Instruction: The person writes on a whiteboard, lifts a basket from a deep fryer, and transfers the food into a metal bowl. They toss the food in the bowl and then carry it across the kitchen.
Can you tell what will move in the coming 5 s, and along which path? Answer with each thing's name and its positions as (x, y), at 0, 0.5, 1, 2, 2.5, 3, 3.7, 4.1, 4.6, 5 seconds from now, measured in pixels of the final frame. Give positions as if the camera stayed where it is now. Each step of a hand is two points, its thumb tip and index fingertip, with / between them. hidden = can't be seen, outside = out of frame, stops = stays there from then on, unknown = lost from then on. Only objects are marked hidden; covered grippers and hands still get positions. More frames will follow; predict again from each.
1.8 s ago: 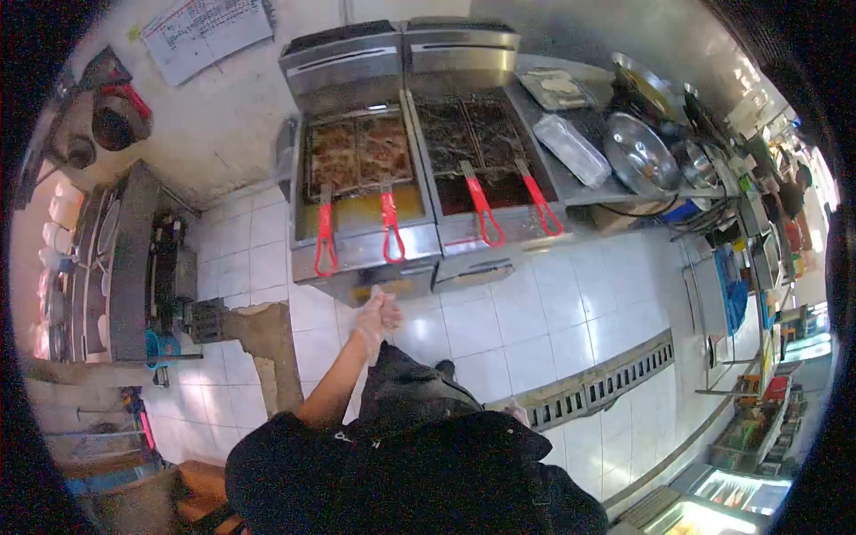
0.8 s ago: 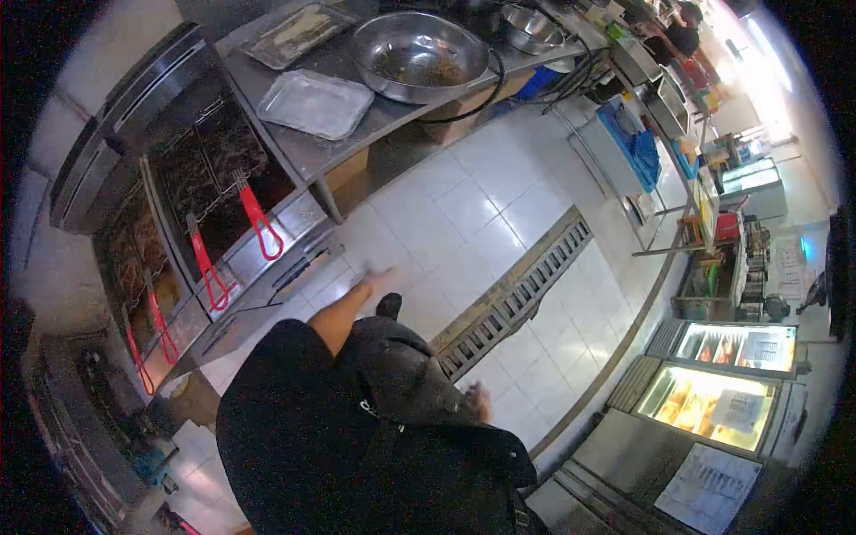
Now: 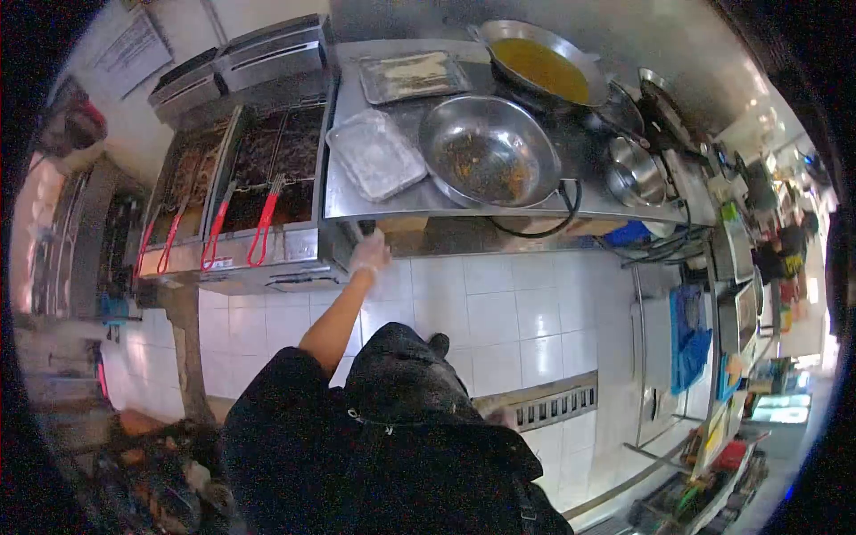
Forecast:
empty silver rectangular tray: (376, 154) (385, 151) (397, 145) stops
left hand: (390, 248)/(384, 248) (375, 191)/(366, 184) (375, 214)/(367, 208) (319, 371)/(316, 367) (298, 462)/(299, 458) (241, 375)/(238, 374) (239, 261)/(222, 234) stops
right hand: (520, 396)/(515, 391) (533, 366)/(527, 366) (514, 365)/(509, 364) (259, 250)/(265, 228) (258, 267)/(262, 236) (248, 269)/(256, 234) (252, 271)/(263, 237) (252, 272)/(263, 239) (246, 263)/(254, 230) (248, 266)/(257, 233)

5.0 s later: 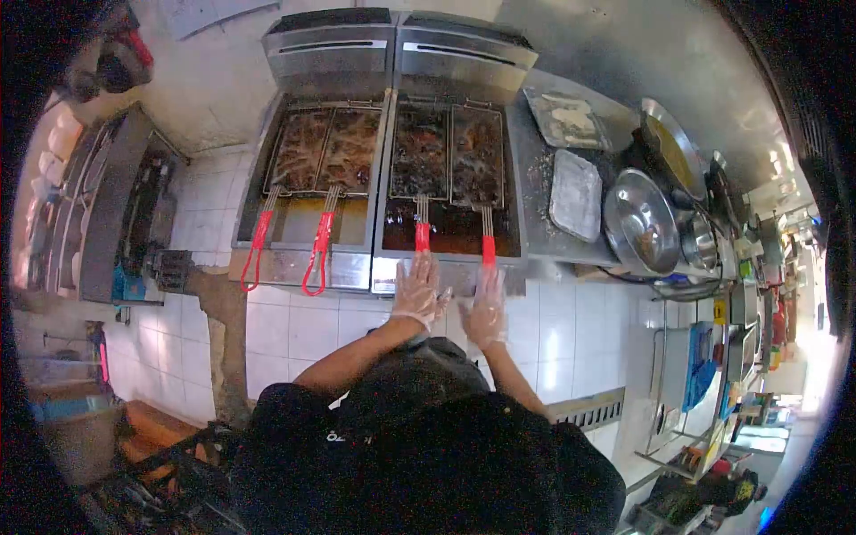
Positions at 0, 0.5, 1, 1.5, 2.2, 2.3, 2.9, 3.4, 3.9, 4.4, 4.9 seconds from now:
red-handled wire fry basket: (350, 150) (350, 150) (350, 150) (350, 150) (335, 145) (329, 143) (332, 137) (332, 138) (334, 135) (343, 137) (348, 141)
left hand: (450, 294)/(437, 260) (451, 304)/(441, 271) (451, 300)/(440, 267) (364, 291)/(348, 269) (259, 253)/(269, 268) (261, 247)/(272, 260) (257, 231)/(270, 243) (259, 231)/(272, 244) (262, 232)/(275, 244) (261, 242)/(266, 253) (293, 250)/(292, 238)
right hand: (469, 302)/(495, 270) (477, 298)/(507, 271) (476, 307)/(503, 281) (432, 283)/(446, 252) (320, 223)/(313, 225) (317, 229)/(309, 232) (323, 243)/(311, 252) (309, 246)/(307, 247) (304, 249)/(306, 255) (307, 255)/(315, 263) (305, 260)/(311, 265)

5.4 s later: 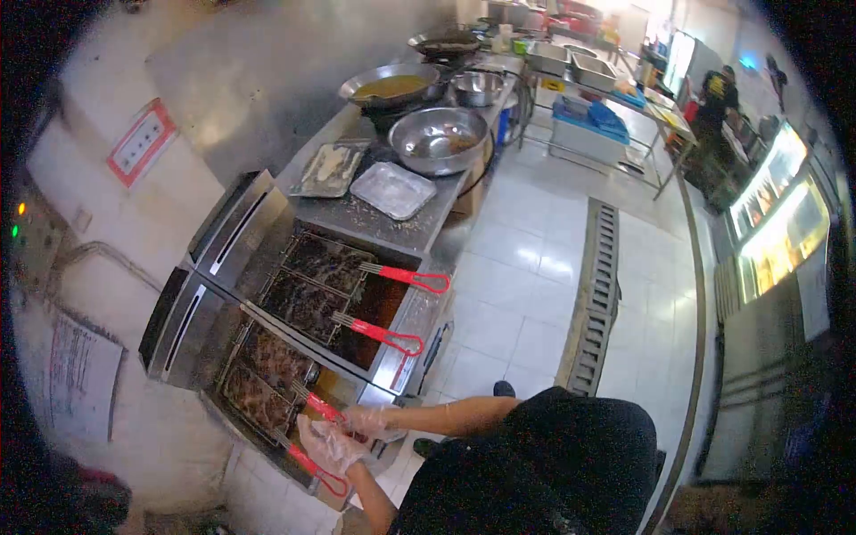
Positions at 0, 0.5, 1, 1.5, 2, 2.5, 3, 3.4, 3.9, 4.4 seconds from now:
left hand: (322, 421)/(312, 420) (501, 288)/(488, 280) (539, 221)/(535, 211) (586, 168)/(590, 176) (650, 219)/(654, 225) (611, 201)/(606, 203) (562, 154)/(563, 161) (538, 123)/(542, 127) (526, 113)/(530, 117) (505, 94)/(508, 98)
right hand: (345, 433)/(347, 432) (523, 328)/(511, 324) (553, 257)/(546, 258) (607, 325)/(609, 329) (644, 298)/(638, 301) (653, 304)/(650, 308) (645, 165)/(642, 169) (590, 100)/(589, 102) (556, 46)/(556, 47) (541, 43)/(542, 43)

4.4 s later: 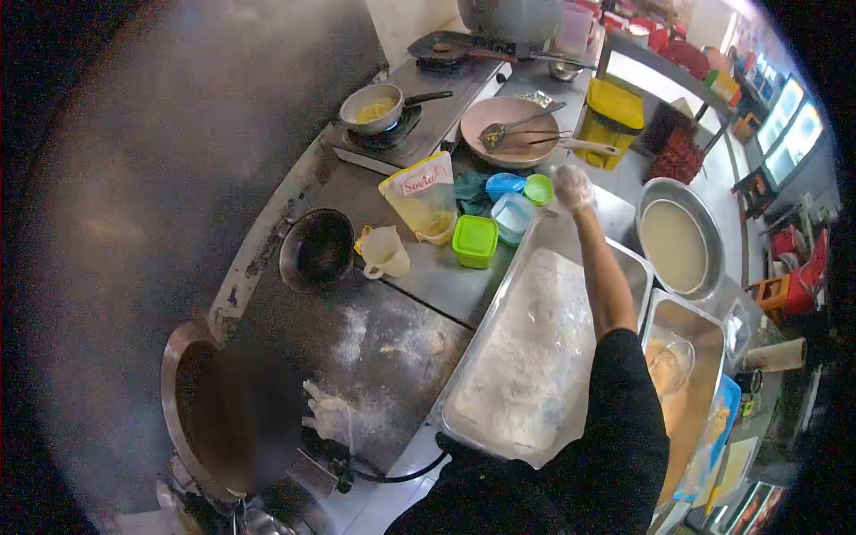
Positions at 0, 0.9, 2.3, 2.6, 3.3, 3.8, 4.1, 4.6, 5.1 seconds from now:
metal tongs with black grips: (526, 138) (542, 161) outside outside hidden outside hidden hidden outside
left hand: (377, 448)/(386, 451) (414, 509)/(424, 509) outside outside outside outside outside outside outside
right hand: (562, 178)/(564, 176) (572, 161)/(570, 159) outside outside unknown

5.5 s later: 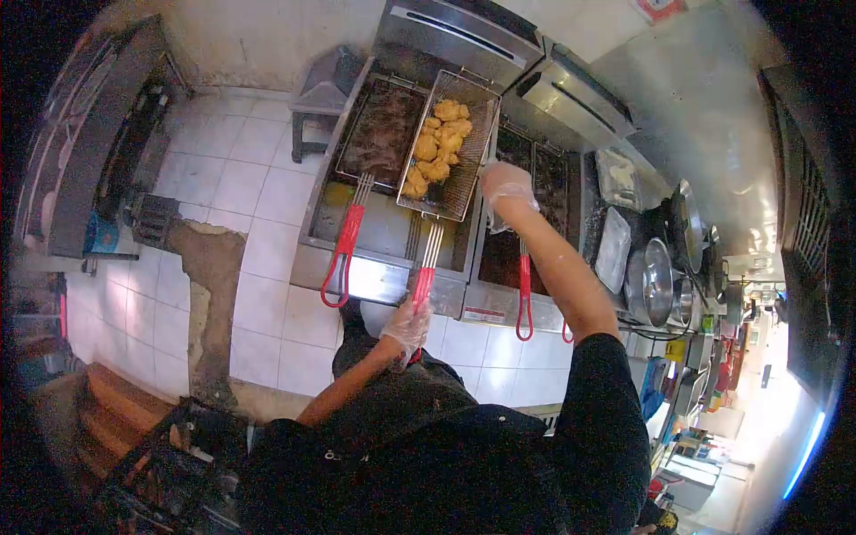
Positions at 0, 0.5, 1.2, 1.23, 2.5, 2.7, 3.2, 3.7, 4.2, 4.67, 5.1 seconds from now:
metal tongs with black grips: (475, 160) (558, 190) (651, 291) (655, 289) (462, 122) (479, 119) (487, 135) (466, 126) (592, 198) (651, 303) (593, 165)
left hand: (429, 311)/(430, 307) (412, 296)/(419, 310) (414, 297)/(427, 307) (415, 297)/(428, 308) (426, 303)/(428, 307) (423, 301)/(426, 306) (426, 308)/(425, 310) (413, 304)/(421, 310) (404, 302)/(415, 312) (416, 301)/(428, 312) (419, 303)/(423, 309)
right hand: (494, 180)/(499, 183) (584, 238)/(588, 217) (654, 307)/(655, 311) (657, 304)/(658, 309) (483, 125)/(486, 124) (514, 128)/(510, 125) (525, 158)/(525, 158) (499, 146)/(502, 145) (606, 244)/(599, 249) (647, 320)/(650, 321) (617, 211)/(619, 189)

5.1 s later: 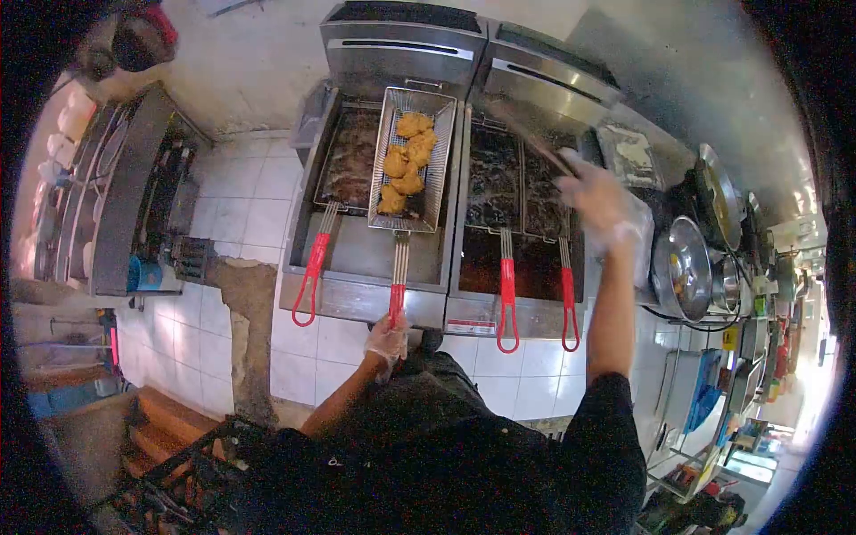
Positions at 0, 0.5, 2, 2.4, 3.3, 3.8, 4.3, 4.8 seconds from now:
metal tongs with black grips: (535, 142) (427, 128) (476, 113) (604, 206) (686, 304) (580, 404) (542, 438) (547, 425)
left hand: (398, 317)/(406, 322) (409, 325)/(413, 328) (404, 304)/(407, 314) (410, 277)/(412, 283) (455, 306)/(436, 280) (539, 378)/(569, 352) (536, 376)/(566, 353) (542, 370)/(566, 349)
right hand: (576, 189)/(576, 161) (458, 124)/(463, 120) (522, 137)/(527, 133) (627, 256)/(624, 266) (670, 322)/(670, 325) (561, 424)/(560, 428) (525, 454)/(524, 454) (535, 439)/(534, 437)

